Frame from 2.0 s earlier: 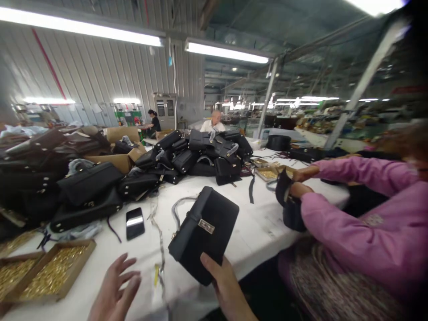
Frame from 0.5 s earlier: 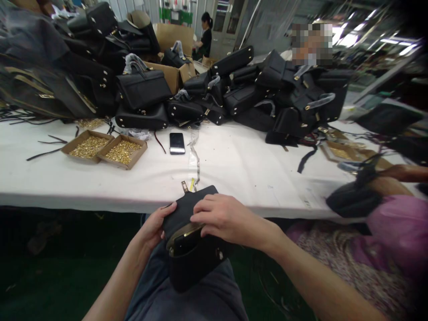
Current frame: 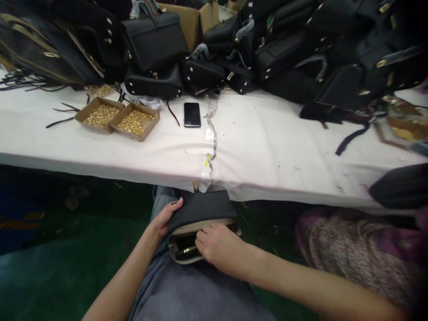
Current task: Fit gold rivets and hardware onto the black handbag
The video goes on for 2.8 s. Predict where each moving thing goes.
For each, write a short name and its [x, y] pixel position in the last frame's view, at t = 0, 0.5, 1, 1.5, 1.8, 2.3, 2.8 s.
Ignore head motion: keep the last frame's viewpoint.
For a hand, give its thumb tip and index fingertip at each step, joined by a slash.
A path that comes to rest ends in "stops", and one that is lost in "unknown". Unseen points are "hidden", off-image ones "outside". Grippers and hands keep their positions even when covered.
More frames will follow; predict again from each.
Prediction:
left hand: [184, 199]/[188, 205] [165, 203]/[174, 202] [172, 228]/[178, 213] [169, 230]/[176, 214] [171, 232]/[177, 214] [175, 240]/[178, 218] [174, 244]/[176, 218]
right hand: [201, 247]/[203, 247] [198, 241]/[203, 242] [191, 245]/[195, 249] [192, 232]/[190, 236] [194, 231]/[193, 237] [190, 235]/[188, 236] [179, 238]/[177, 240]

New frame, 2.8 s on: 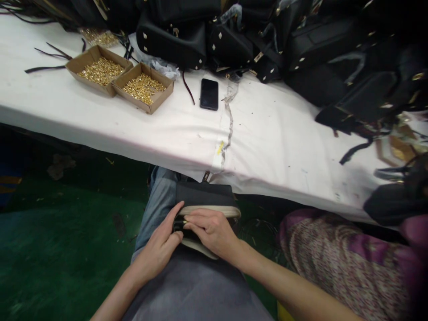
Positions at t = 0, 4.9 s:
black handbag with gold clasp: [205, 217] [182, 199]
left hand: [179, 230]/[181, 203] [162, 228]/[172, 225]
right hand: [186, 225]/[182, 226] [175, 202]/[175, 202]

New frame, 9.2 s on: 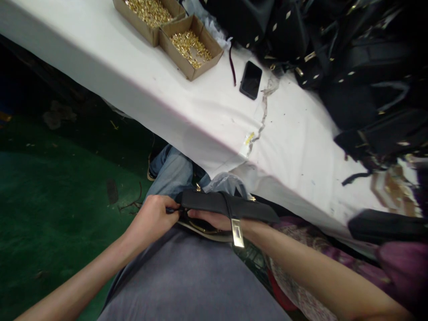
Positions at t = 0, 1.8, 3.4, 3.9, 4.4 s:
black handbag with gold clasp: [217, 214] [218, 215] [218, 209] [217, 207] [213, 205]
left hand: [176, 211]/[182, 215] [178, 209]/[191, 213] [186, 207]/[196, 206] [187, 207]/[192, 202] [186, 206]/[191, 200]

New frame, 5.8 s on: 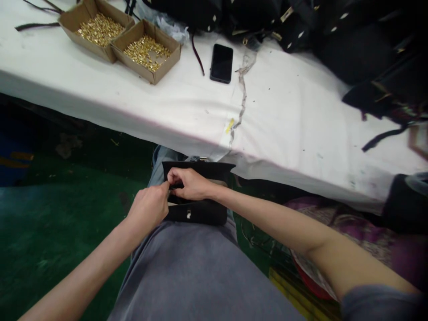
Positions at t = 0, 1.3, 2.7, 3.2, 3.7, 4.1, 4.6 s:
black handbag with gold clasp: [197, 196] [191, 197] [187, 197] stops
left hand: [163, 193]/[168, 193] [167, 188]/[167, 194] [164, 191]/[162, 196] [164, 188]/[161, 195] [164, 185]/[164, 190] [163, 190]/[158, 196] [161, 191]/[159, 198]
right hand: [175, 192]/[173, 184] [173, 190]/[174, 180] [171, 189]/[170, 177] [170, 190]/[170, 178] [169, 187]/[170, 177] [166, 189]/[166, 179] [168, 192]/[166, 182]

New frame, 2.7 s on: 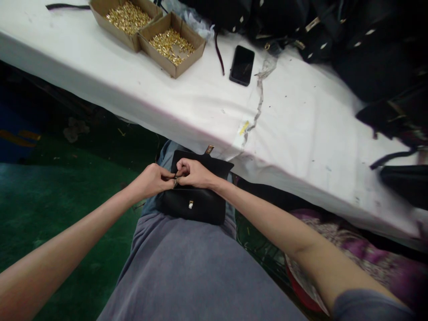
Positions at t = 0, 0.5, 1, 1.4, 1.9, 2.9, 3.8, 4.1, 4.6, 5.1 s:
right hand: [180, 183]/[180, 171] [179, 183]/[180, 172] [178, 181]/[179, 171] [175, 182]/[176, 173] [177, 185]/[175, 176] [174, 184]/[173, 175] [175, 187]/[172, 180] stops

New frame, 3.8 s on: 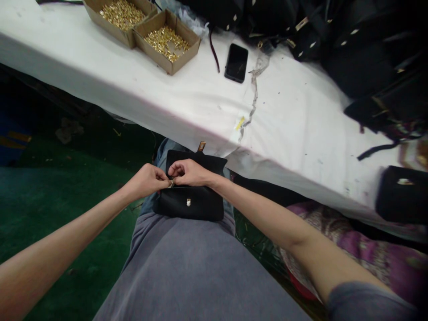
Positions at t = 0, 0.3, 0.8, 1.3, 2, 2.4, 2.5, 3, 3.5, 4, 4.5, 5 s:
right hand: [173, 184]/[170, 176] [173, 183]/[171, 176] [173, 180]/[172, 174] [172, 183]/[170, 176] [171, 182]/[168, 176] [172, 184]/[169, 174] [173, 184]/[169, 175] [177, 188]/[165, 176] [172, 184]/[167, 175] [169, 187]/[165, 178] [174, 186]/[180, 193] [172, 189]/[177, 193]

